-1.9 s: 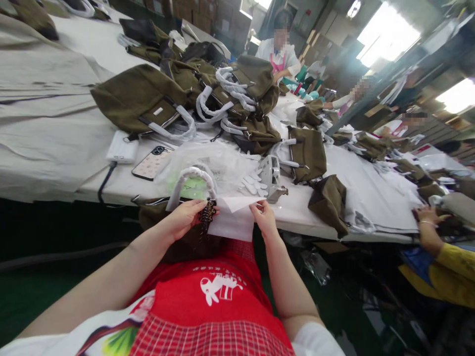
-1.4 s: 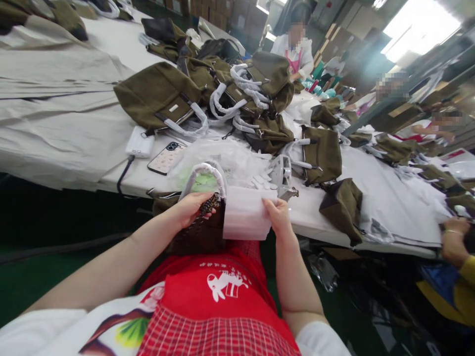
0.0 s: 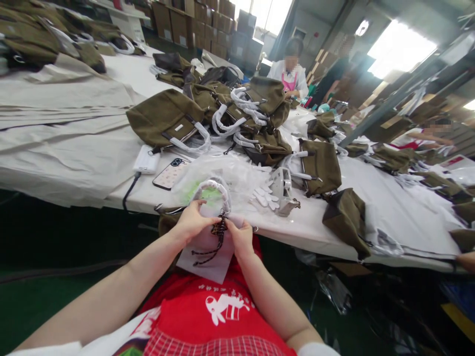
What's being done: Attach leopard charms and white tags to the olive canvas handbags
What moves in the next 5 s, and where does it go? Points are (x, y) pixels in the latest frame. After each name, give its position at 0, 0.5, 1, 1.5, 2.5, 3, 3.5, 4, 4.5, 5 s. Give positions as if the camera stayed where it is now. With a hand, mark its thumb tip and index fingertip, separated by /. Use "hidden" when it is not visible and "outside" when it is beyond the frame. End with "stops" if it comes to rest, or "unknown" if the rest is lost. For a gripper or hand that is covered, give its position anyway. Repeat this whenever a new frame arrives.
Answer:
white wrapping sheet: (208, 252) (207, 251) (211, 254) (203, 253) (203, 251) (198, 252) (202, 254) (204, 252) (205, 252) (203, 256)
leopard-pattern cord charm: (216, 238) (216, 237) (212, 240) (210, 242) (200, 249) (194, 249) (192, 263) (194, 261) (196, 260) (197, 259)
left hand: (222, 218)/(209, 205) (222, 224)/(222, 219) (223, 225)/(219, 222) (222, 218)/(220, 219) (221, 227)/(225, 222) (218, 229)/(223, 224) (219, 224)/(221, 228) (225, 221)/(226, 214) (221, 222)/(225, 214) (220, 221)/(218, 213)
right hand: (226, 220)/(227, 219) (228, 226)/(229, 228) (222, 222)/(230, 233) (220, 224)/(226, 233) (222, 219)/(220, 225) (220, 219)/(225, 235) (221, 222)/(225, 230) stops

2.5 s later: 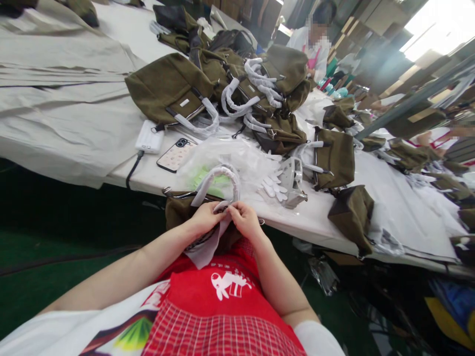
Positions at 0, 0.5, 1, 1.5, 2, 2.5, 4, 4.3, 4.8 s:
olive canvas handbag with wrapped handles: (200, 218) (202, 219) (201, 220) (204, 219) (204, 219) (204, 219) hidden (209, 224) (204, 221)
leopard-pattern cord charm: (206, 235) (200, 235) (198, 248) (200, 247) (202, 246) (203, 245) hidden hidden hidden
left hand: (229, 216)/(231, 211) (225, 218)/(230, 213) (226, 213)/(228, 216) (233, 210)/(234, 203) (229, 211)/(232, 202) (227, 210)/(225, 201) unknown
right hand: (230, 208)/(226, 214) (227, 207)/(231, 223) (228, 210)/(231, 218) (229, 210)/(231, 218) (235, 208)/(231, 217) (233, 210)/(230, 216) (304, 202)/(301, 206) (293, 207)/(291, 212) (240, 213)/(240, 216)

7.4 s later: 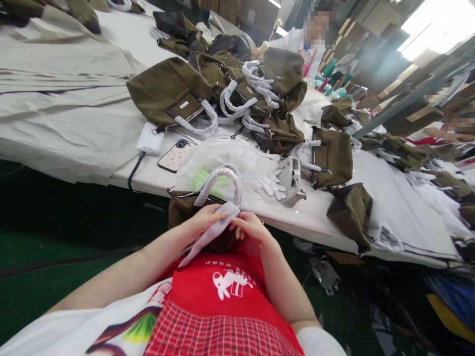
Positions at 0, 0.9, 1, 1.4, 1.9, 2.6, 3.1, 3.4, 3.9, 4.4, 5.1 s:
white wrapping sheet: (211, 231) (207, 231) (204, 233) (206, 234) (212, 231) (213, 226) (217, 217) (215, 219) (203, 232) stops
left hand: (232, 214)/(230, 216) (209, 217)/(214, 215) (210, 214)/(212, 218) (217, 222)/(210, 223) (215, 226)/(212, 226) (213, 218)/(216, 215) (213, 230)/(220, 220) (210, 231)/(217, 218) (217, 220)/(216, 224) (220, 224)/(217, 226) (219, 223)/(218, 224)
right hand: (229, 217)/(231, 223) (213, 216)/(212, 235) (218, 217)/(214, 237) (225, 215)/(219, 239) (216, 216)/(214, 233) (216, 213)/(217, 226) (222, 211)/(220, 226) (220, 209)/(219, 221) (221, 208)/(220, 223) (228, 206)/(227, 219) (306, 188)/(303, 189)

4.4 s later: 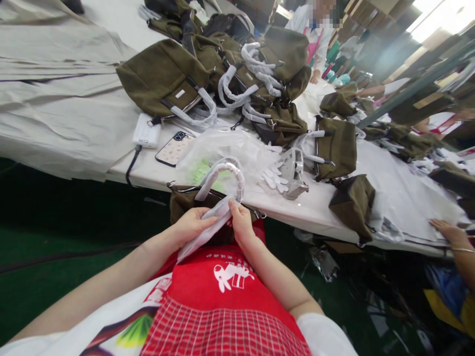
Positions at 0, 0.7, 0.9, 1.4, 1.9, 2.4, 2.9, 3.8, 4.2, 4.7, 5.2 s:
right hand: (231, 200)/(230, 213) (310, 180)/(307, 182) (307, 179)/(302, 184) (299, 197)/(300, 202) (223, 217)/(226, 224) (225, 212)/(226, 223) (231, 218)/(231, 221) (224, 225)/(225, 219) (212, 218)/(215, 223) (201, 217)/(202, 224) (201, 218)/(201, 225)

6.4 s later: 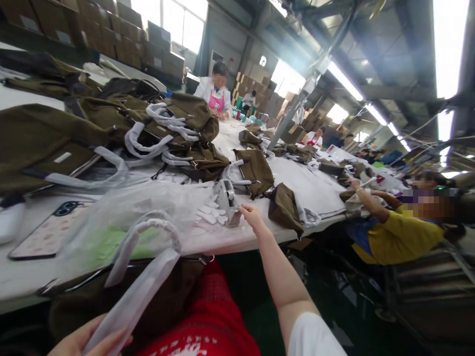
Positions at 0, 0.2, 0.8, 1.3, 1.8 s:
white wrapping sheet: (142, 303) (146, 299) (156, 300) (158, 291) (152, 301)
right hand: (238, 207)/(238, 210) (240, 207)/(239, 209) (231, 226)/(236, 230) (152, 309)/(164, 318) (150, 304)/(168, 313)

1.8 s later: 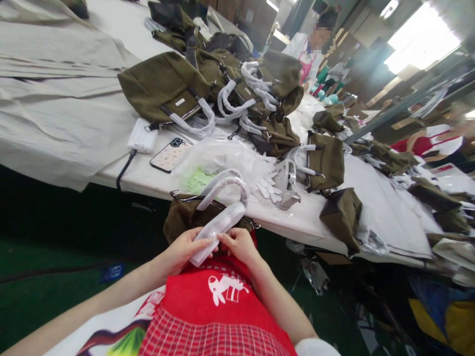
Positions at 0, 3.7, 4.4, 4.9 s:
olive canvas handbag with wrapped handles: hidden (116, 26) (175, 248) (197, 229)
left hand: (217, 239)/(216, 236) outside (230, 266)/(244, 243) (183, 190)/(172, 182)

